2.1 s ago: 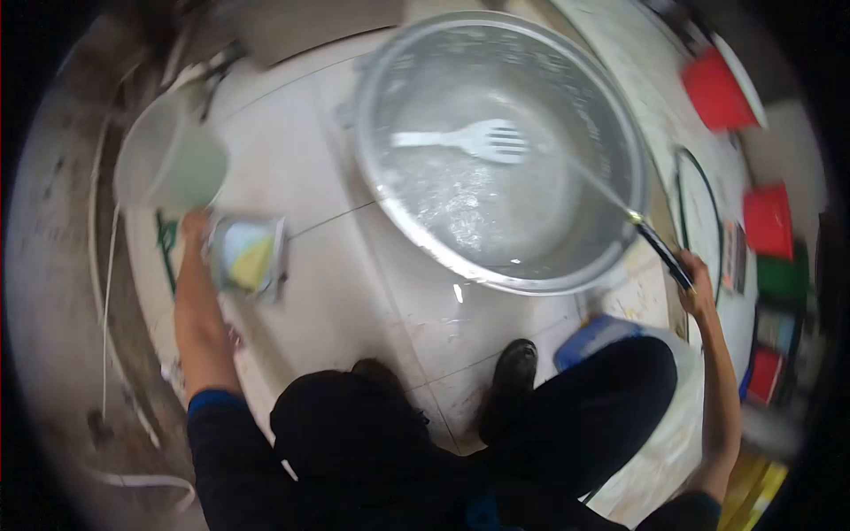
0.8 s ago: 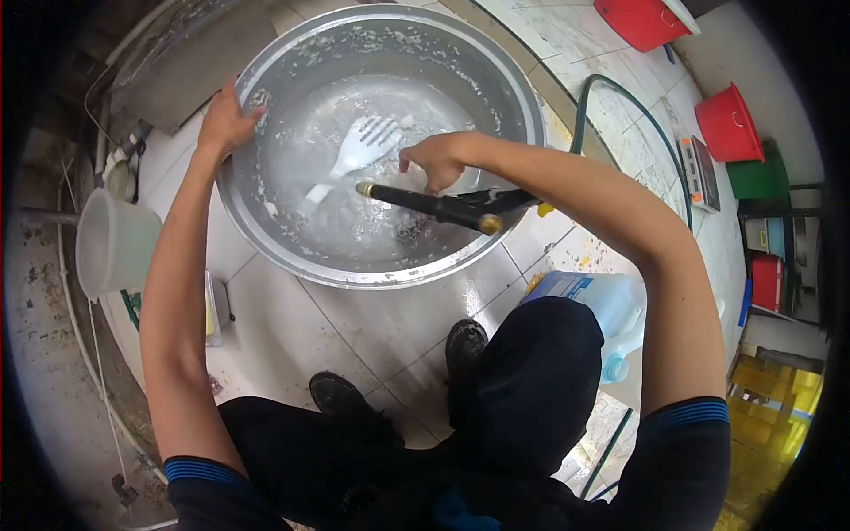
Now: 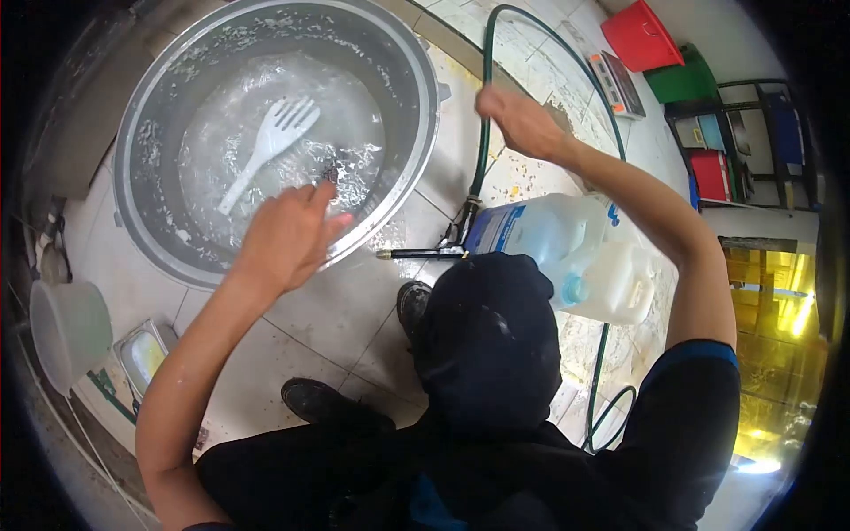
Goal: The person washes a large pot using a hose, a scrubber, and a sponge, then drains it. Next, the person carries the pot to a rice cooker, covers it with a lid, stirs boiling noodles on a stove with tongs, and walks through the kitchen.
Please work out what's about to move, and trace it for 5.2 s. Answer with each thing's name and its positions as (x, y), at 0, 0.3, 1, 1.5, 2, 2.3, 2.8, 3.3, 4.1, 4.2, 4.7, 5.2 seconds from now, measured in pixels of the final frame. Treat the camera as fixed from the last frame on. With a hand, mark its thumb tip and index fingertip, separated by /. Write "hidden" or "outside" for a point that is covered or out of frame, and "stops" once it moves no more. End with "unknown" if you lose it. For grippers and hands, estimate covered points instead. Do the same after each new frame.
large metal pot: (276, 143) (276, 143) (272, 140) (272, 145) (255, 149) (255, 146) (254, 146) (250, 150) (256, 143) (260, 142) (266, 144) (281, 158)
green hose with spray nozzle: (438, 252) (429, 252) (440, 3) stops
steel wool scrubber: (339, 170) (339, 170) (339, 170) (330, 219) (190, 213) (168, 173) (187, 214) (235, 111) (292, 46) (196, 75) (296, 23) (397, 130)
left hand: (341, 213)/(328, 195) (266, 214)/(254, 215) (128, 151)/(109, 140) (126, 190)/(118, 183) (123, 196)/(123, 205) (125, 198)/(125, 208) (122, 197)/(124, 209) (127, 197)/(124, 211) (136, 206)/(124, 204) (134, 207)/(123, 203) (135, 208)/(125, 198) (134, 193)/(125, 192)
right hand: (502, 121)/(477, 109) (453, 228)/(436, 230) (432, 238)/(435, 217) (335, 226)/(338, 220) (163, 187)/(177, 184) (156, 166)/(172, 157) (173, 209)/(189, 195) (214, 138)/(218, 111) (298, 49)/(283, 54) (230, 64)/(214, 70) (322, 38)/(303, 36) (396, 165)/(394, 156)

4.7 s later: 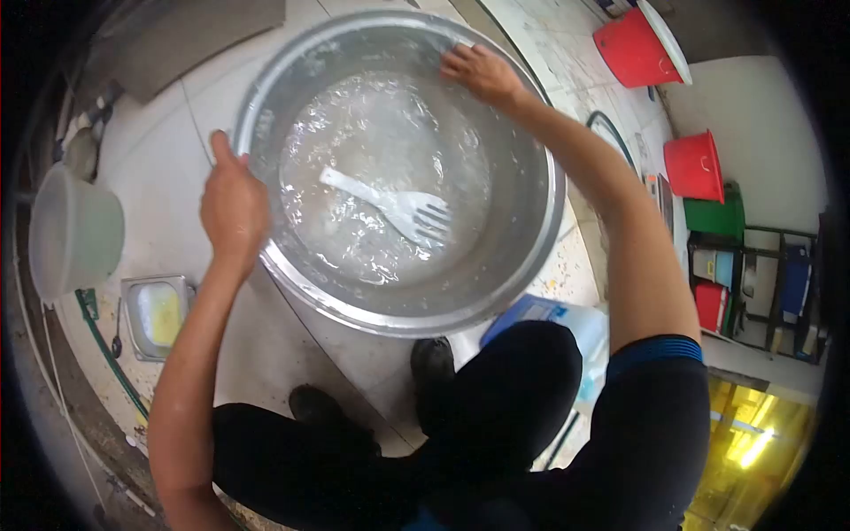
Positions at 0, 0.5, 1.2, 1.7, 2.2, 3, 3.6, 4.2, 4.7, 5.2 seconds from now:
large metal pot: (400, 173) (404, 192) (406, 203) (407, 191) (413, 181) (407, 176) (399, 183) (399, 175) (420, 180) (415, 179)
white slotted rice paddle: (396, 207) (396, 207) (396, 207) (396, 207) (396, 207) (396, 207) (396, 207) (396, 207) (447, 207) (616, 196)
steel wool scrubber: (456, 60) (500, 207) (302, 236) (299, 234) (314, 97) (289, 172) (418, 237) (396, 232) (373, 227) (373, 227)
left hand: (238, 165)/(229, 146) (245, 147)/(229, 138) (256, 133)/(238, 134) (241, 123)/(237, 132) (247, 126)/(243, 136) (242, 133)/(236, 145) stops
right hand: (471, 88)/(455, 76) (487, 237)/(485, 227) (307, 242)/(306, 234) (280, 212)/(288, 197) (327, 100)/(333, 92) (290, 167)/(297, 155) (423, 242)/(417, 237) (321, 196)/(303, 171) (413, 227)/(389, 216) (641, 205)/(633, 204)

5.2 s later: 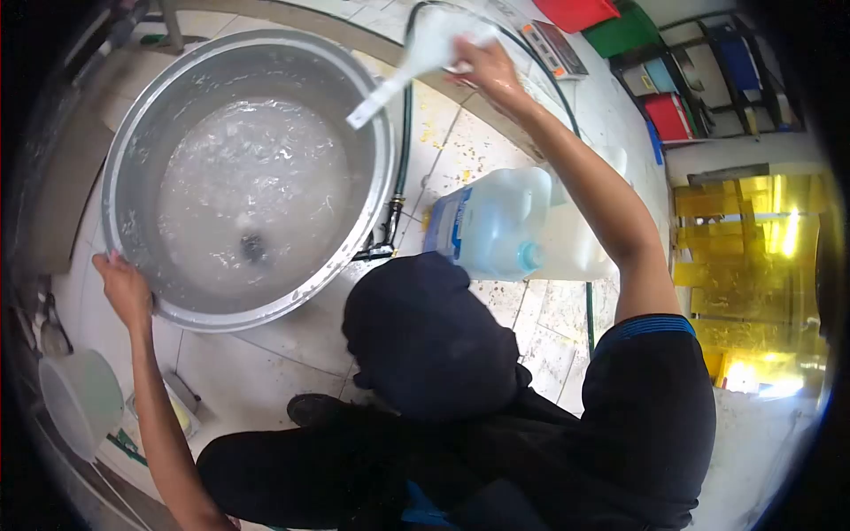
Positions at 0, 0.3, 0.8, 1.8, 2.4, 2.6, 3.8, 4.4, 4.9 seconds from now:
large metal pot: (248, 179) (235, 182) (220, 190) (209, 194) (209, 190) (200, 195) (205, 187) stops
white slotted rice paddle: (418, 56) hidden hidden (424, 164) stops
steel wool scrubber: (252, 247) (252, 247) (282, 227) (232, 73) (163, 127) (244, 81) (144, 140) (155, 220) (213, 89)
right hand: (452, 43)/(449, 50) (482, 95)/(482, 105) (312, 238)/(289, 228) (260, 79)/(258, 75) (183, 126)/(172, 122) (262, 83)/(249, 82) (128, 151)/(143, 144) (159, 210)/(155, 202) (203, 88)/(215, 89)

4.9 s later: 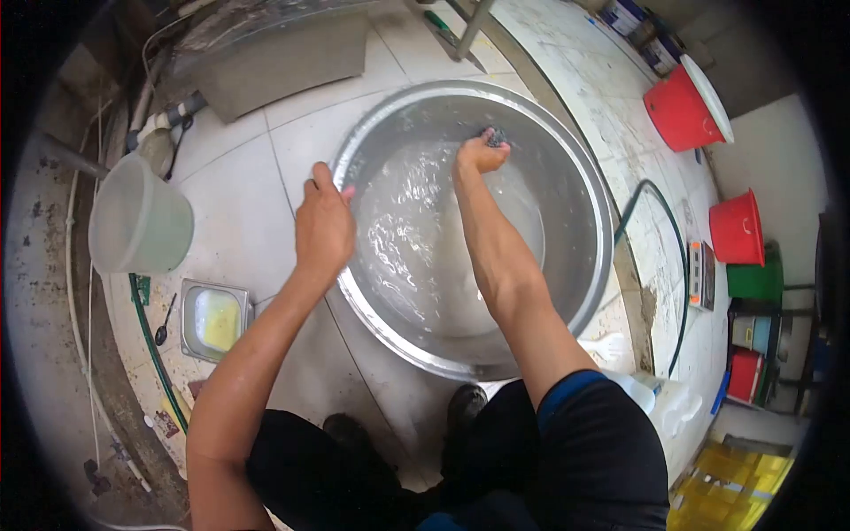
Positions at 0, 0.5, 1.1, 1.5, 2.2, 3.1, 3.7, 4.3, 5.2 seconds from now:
large metal pot: (473, 230) (471, 232) (468, 234) (463, 247) (464, 246) (460, 264) (462, 249) (465, 238) (470, 240)
steel wool scrubber: (494, 138) (365, 254) (379, 242) (447, 327) (356, 236) (452, 351) (379, 210) (519, 304) (525, 237)
left hand: (346, 186)/(326, 179) (331, 170)/(324, 185) (333, 172)/(324, 184) (338, 169)/(326, 186) (338, 167)/(325, 183) (335, 168)/(318, 181) (337, 171)/(325, 185) (338, 177)/(326, 186) (345, 173)/(334, 179)
right hand: (483, 125)/(490, 136) (363, 262)/(369, 258) (378, 247)/(376, 203) (445, 329)/(438, 317) (360, 244)/(369, 238) (467, 339)/(466, 336) (378, 237)/(373, 222) (512, 315)/(510, 304) (515, 231)/(523, 217)

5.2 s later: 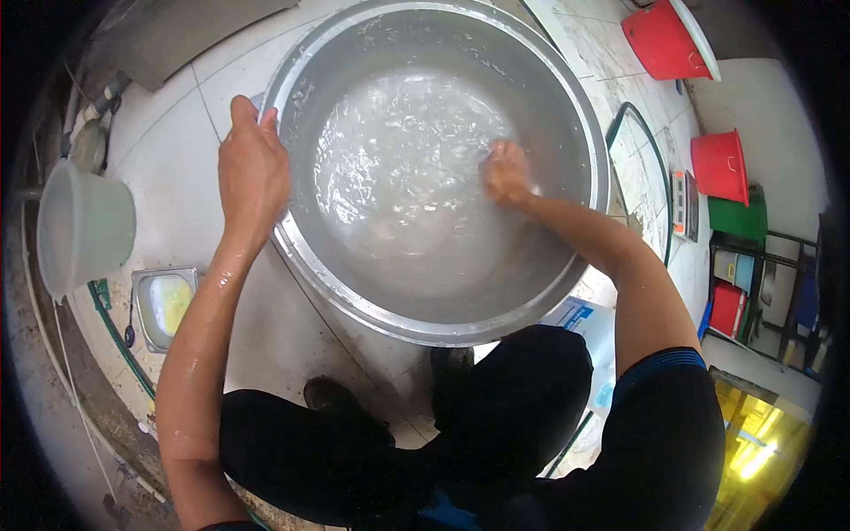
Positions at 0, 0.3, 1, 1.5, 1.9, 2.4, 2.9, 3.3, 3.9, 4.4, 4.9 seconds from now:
steel wool scrubber: (499, 159) (466, 117) (395, 249) (448, 129) (370, 116) (458, 218) (431, 39) (456, 2) (431, 1) (325, 264) (251, 303)
left hand: (268, 110)/(257, 120) (270, 112)/(258, 123) (269, 112)/(257, 122) (269, 111)/(258, 120) (270, 109)/(258, 119) (271, 115)/(258, 121) (270, 119)/(262, 117) (267, 120)/(260, 113) (268, 99)/(260, 118) (150, 206)/(159, 206) (172, 295)/(165, 289)
right hand: (487, 154)/(495, 137) (442, 122)/(448, 95) (383, 257)/(365, 238) (426, 129)/(422, 114) (357, 129)/(356, 101) (463, 234)/(443, 226) (457, 57)/(437, 50) (449, 22)/(438, 4) (417, 4)/outside (253, 317)/(257, 288) (265, 374)/(249, 344)

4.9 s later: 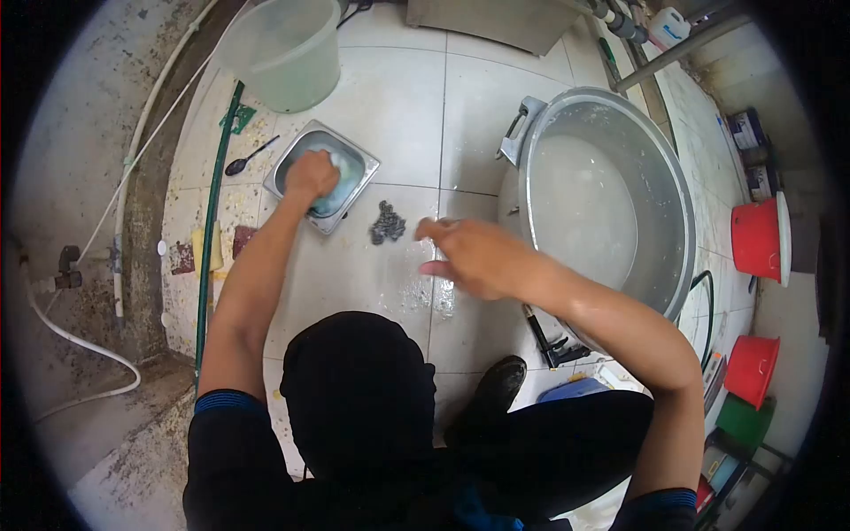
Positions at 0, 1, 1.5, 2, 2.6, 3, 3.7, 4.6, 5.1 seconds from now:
large metal pot: (600, 222) (603, 233) (611, 231) (620, 230) (622, 238) (620, 243) (636, 230) (643, 243) (632, 257)
yellow sponge: (332, 173) (561, 306) (541, 282) (567, 113) (602, 342) (545, 229) (656, 219) (559, 159) (616, 258)
left hand: (329, 166)/(321, 158) (562, 110)/(560, 99) (553, 84)/(559, 106) (562, 96)/(555, 103) (554, 113)/(554, 103) (557, 111)/(551, 101) (559, 116)/(560, 103) (564, 102)/(557, 102) (448, 209)/(437, 190)
right hand: (429, 262)/(431, 233) (566, 304)/(558, 292) (536, 276)/(528, 284) (568, 134)/(569, 121) (614, 347)/(616, 348) (552, 230)/(557, 237) (650, 238)/(643, 224) (545, 183)/(537, 177) (616, 264)/(611, 241)

